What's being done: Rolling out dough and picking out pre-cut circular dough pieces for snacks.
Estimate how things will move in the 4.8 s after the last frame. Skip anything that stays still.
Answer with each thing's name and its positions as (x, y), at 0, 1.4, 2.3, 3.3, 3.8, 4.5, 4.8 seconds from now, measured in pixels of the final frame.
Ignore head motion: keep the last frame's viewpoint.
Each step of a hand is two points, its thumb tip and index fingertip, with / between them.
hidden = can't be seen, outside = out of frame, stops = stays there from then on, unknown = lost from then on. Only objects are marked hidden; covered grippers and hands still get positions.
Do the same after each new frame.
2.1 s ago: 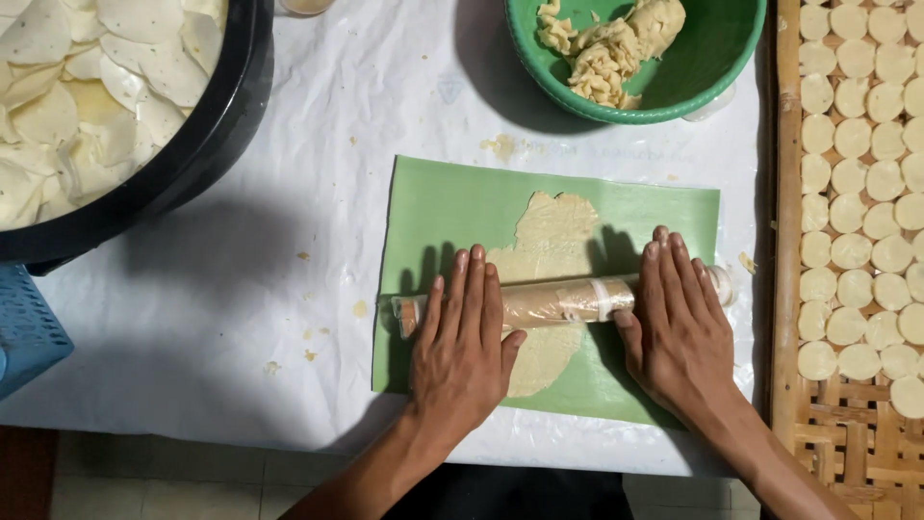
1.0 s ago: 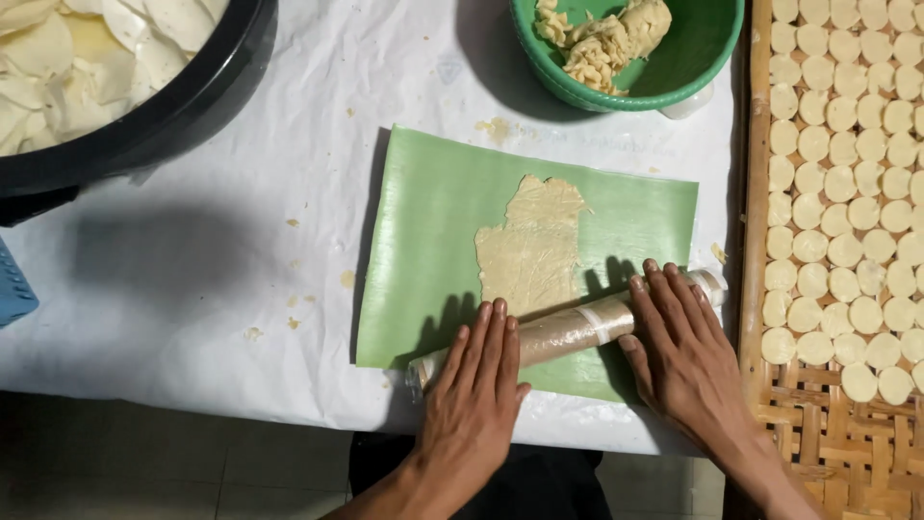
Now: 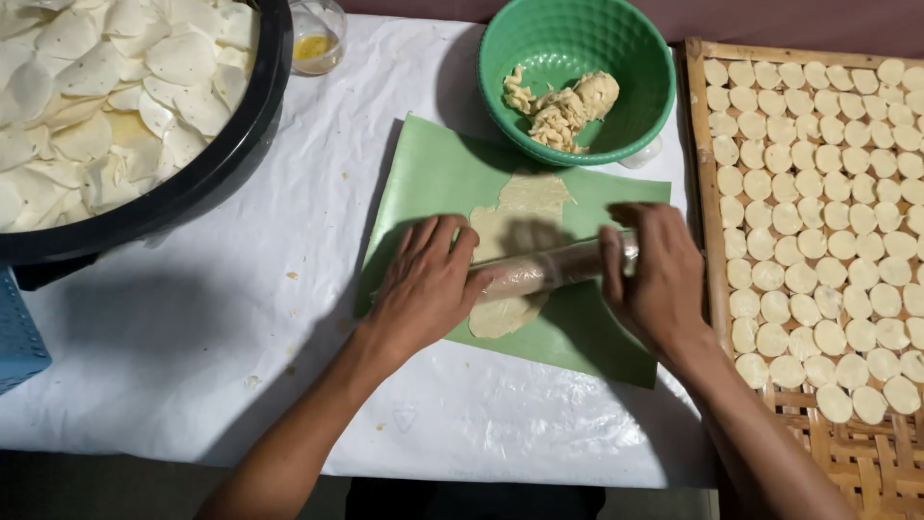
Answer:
plastic-wrapped rolling pin: (520, 274) (510, 219) (510, 200) (524, 210) (535, 233) (530, 249) (527, 228)
small dough piece: hidden (529, 60) (576, 232) (550, 240) (568, 250) stops
left hand: (493, 272)/(471, 240) (477, 254)/(485, 215) (442, 253)/(448, 200) (469, 249)/(479, 204) (484, 253)/(515, 213) (499, 255)/(518, 223) (506, 197)/(485, 186)
right hand: (604, 227)/(614, 209) (539, 87)/(541, 65) (638, 241)/(674, 205) (566, 261)/(561, 254) (599, 271)/(606, 262) (587, 265)/(601, 242) (593, 242)/(591, 219)

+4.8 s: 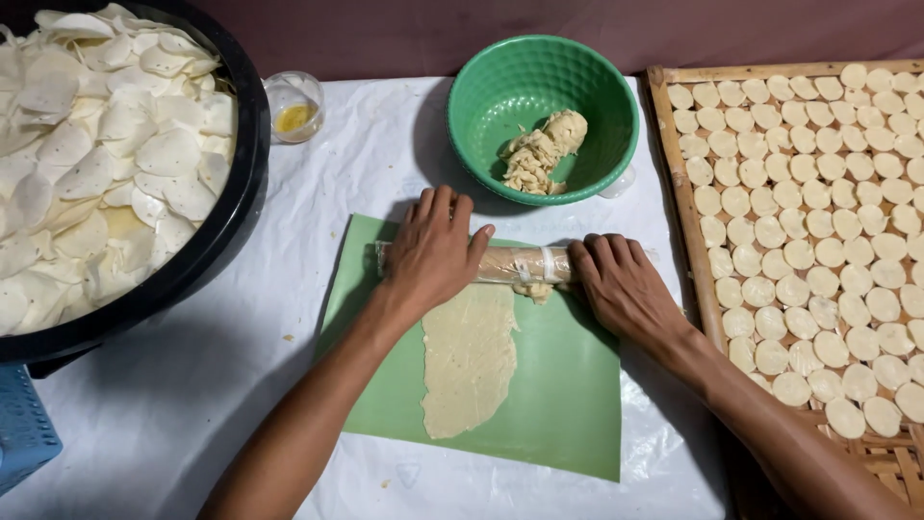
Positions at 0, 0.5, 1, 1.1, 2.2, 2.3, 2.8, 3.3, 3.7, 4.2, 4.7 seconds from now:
plastic-wrapped rolling pin: (511, 264) (512, 291) (515, 270) (513, 289) (515, 291) (515, 313) (521, 319) (524, 344) (517, 367) (517, 353) (526, 312)
green plastic mat: (476, 341) (476, 341) (476, 341) (476, 341) (476, 341) (476, 341) (476, 341) (476, 341) (476, 341) (476, 341) (468, 321)
left hand: (486, 237)/(465, 228) (488, 281)/(481, 238) (496, 249)/(476, 206) (498, 283)/(483, 236) (489, 263)/(469, 215) (494, 293)/(475, 240) (491, 293)/(466, 251) (493, 323)/(466, 268) (493, 377)/(465, 315) (503, 363)/(465, 297) (496, 336)/(476, 298)
right hand: (577, 271)/(573, 248) (578, 277)/(597, 226) (580, 243)/(604, 201) (574, 283)/(600, 231) (574, 265)/(602, 215) (569, 297)/(599, 242) (569, 253)/(594, 216) (567, 306)/(592, 252) (565, 372)/(602, 309) (561, 361)/(593, 292) (537, 454)/(536, 379)

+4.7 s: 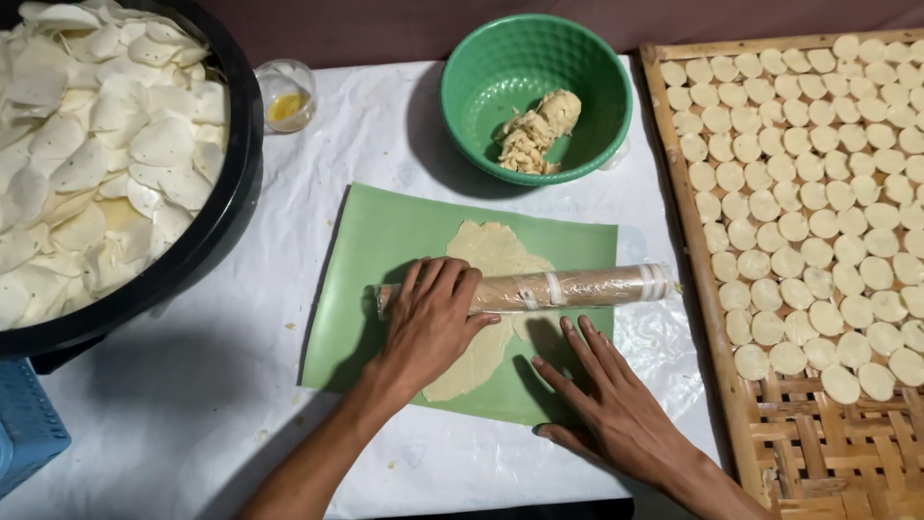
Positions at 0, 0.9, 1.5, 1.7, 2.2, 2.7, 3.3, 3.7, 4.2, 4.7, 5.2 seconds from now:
plastic-wrapped rolling pin: (525, 292) (501, 235) (512, 231) (512, 231) (513, 260) (516, 278) (520, 278) (523, 308) (529, 311) (533, 352) (523, 277)
green plastic mat: (468, 300) (466, 279) stops
small dough piece: hidden hidden (518, 235) (490, 281) (500, 287) (508, 301) (508, 301) (508, 301) (508, 301) hidden hidden
left hand: (496, 316)/(476, 278) (505, 248)/(463, 193) (501, 246)/(465, 194) (507, 246)/(466, 193) (479, 274)/(482, 242) (481, 231)/(452, 213) (487, 242)/(453, 190) (495, 302)/(460, 247) (500, 315)/(463, 265) (501, 400)/(486, 345) (493, 239)/(450, 188)
right hand: (539, 430)/(536, 356) (560, 125)/(558, 118) (551, 242)/(548, 228) (537, 309)/(527, 300) (551, 328)/(547, 307) (561, 222)/(581, 192) (559, 243)/(587, 182) (569, 305)/(595, 239) (576, 320)/(604, 251) (573, 338)/(596, 272) (566, 189)/(586, 159)

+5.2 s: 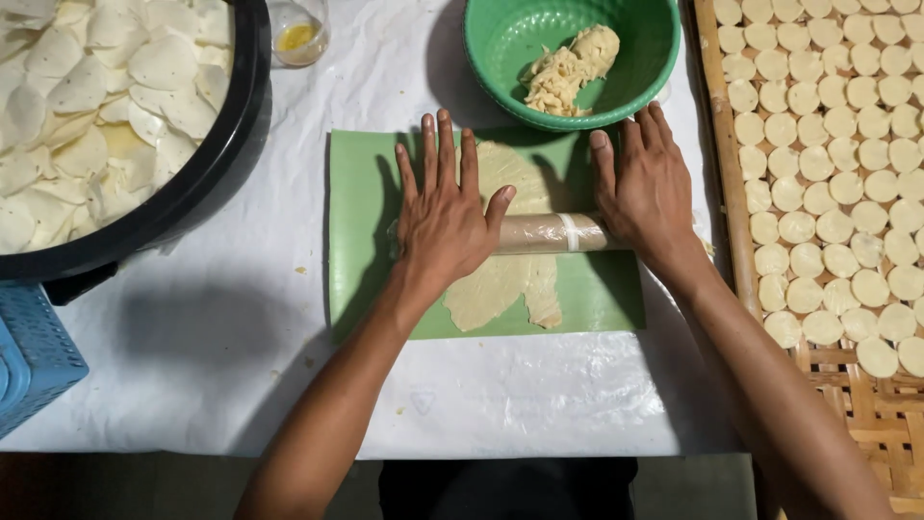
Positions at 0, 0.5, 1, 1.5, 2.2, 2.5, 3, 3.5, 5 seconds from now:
plastic-wrapped rolling pin: (541, 234) (539, 254) (541, 219) (542, 218) (544, 215) (545, 208) (549, 215) (545, 205) (574, 219)
small dough piece: hidden hidden hidden (593, 21) (590, 30) (585, 201) (572, 236) (602, 229) (586, 249)
left hand: (511, 191)/(467, 135) (512, 234)/(476, 177) (520, 169)/(472, 116) (523, 169)/(474, 119) (516, 168)/(472, 121) (507, 153)/(466, 111) (514, 163)/(475, 126) (520, 233)/(516, 186) (526, 200)/(502, 149)
right hand: (594, 138)/(619, 106) (590, 183)/(609, 137) (567, 65)/(574, 53) (588, 37)/(583, 21) (604, 82)/(601, 39) (596, 226)/(588, 204) (583, 268)/(577, 258) (613, 242)/(615, 234) (630, 187)/(661, 134)

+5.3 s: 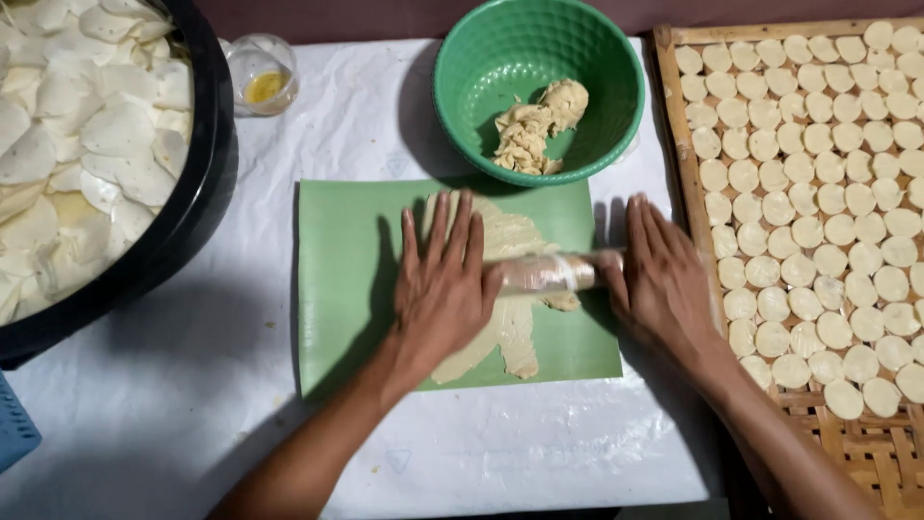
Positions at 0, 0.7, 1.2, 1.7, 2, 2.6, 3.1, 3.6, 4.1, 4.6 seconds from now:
plastic-wrapped rolling pin: (549, 273) (549, 289) (540, 281) (542, 292) (546, 341) (543, 357) (542, 331) (548, 286) (534, 262) (534, 260)
left hand: (502, 258)/(475, 211) (498, 305)/(478, 263) (498, 240)/(466, 186) (504, 262)/(465, 204) (508, 362)/(475, 297) (507, 394)/(477, 325) (501, 335)/(477, 275) (507, 238)/(464, 187) (505, 201)/(459, 171) (504, 202)/(462, 177)
right hand: (601, 249)/(636, 190) (640, 296)/(625, 243) (584, 234)/(608, 189) (591, 254)/(621, 199) (598, 359)/(637, 293) (602, 391)/(637, 327) (596, 344)/(624, 279) (598, 243)/(607, 192) (543, 115)/(541, 99) (571, 103)/(573, 106)

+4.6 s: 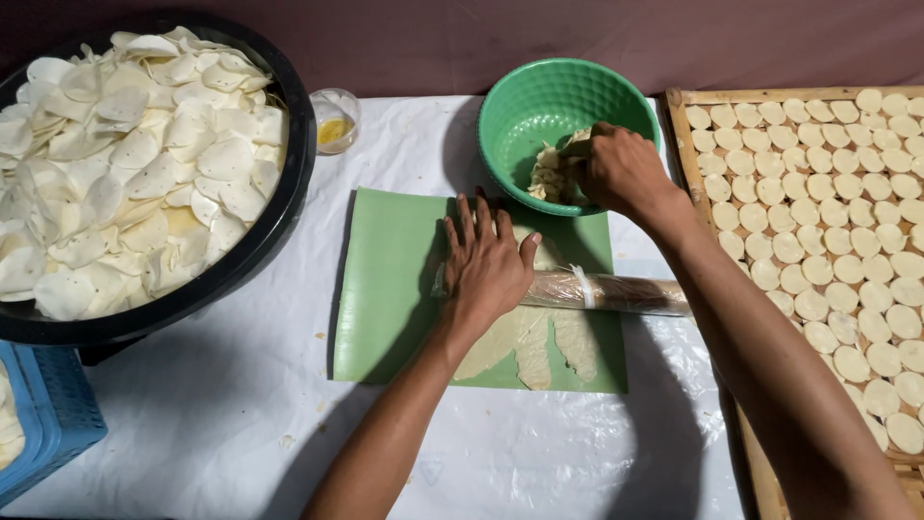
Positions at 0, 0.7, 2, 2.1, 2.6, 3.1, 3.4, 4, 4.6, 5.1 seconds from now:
plastic-wrapped rolling pin: (563, 290) (577, 281) (577, 338) (579, 318) (579, 342) (583, 398) (578, 433) (518, 428) (429, 319) (403, 295)
green plastic mat: (481, 289) (481, 289) (481, 289) (481, 289) (481, 289) (481, 289) (481, 289) (527, 307) (630, 332) (625, 326)
small dough piece: (576, 150) (567, 324) (581, 363) (581, 363) hidden hidden hidden hidden hidden hidden
left hand: (538, 237)/(499, 215) (526, 228)/(496, 213) (537, 343)/(511, 292) (536, 305)/(507, 261) (538, 358)/(513, 303) (549, 474)/(524, 416) (520, 459)/(522, 408) (420, 471)/(416, 411) (383, 379)/(368, 336) (372, 358)/(343, 322)
right hand: (595, 156)/(597, 159) (587, 328)/(577, 314) (593, 311)/(618, 252) (592, 272)/(622, 221) (598, 326)/(619, 266) (615, 454)/(627, 384) (679, 423)/(671, 383) (674, 337)/(672, 344) (729, 261)/(740, 261) (589, 160)/(613, 150)

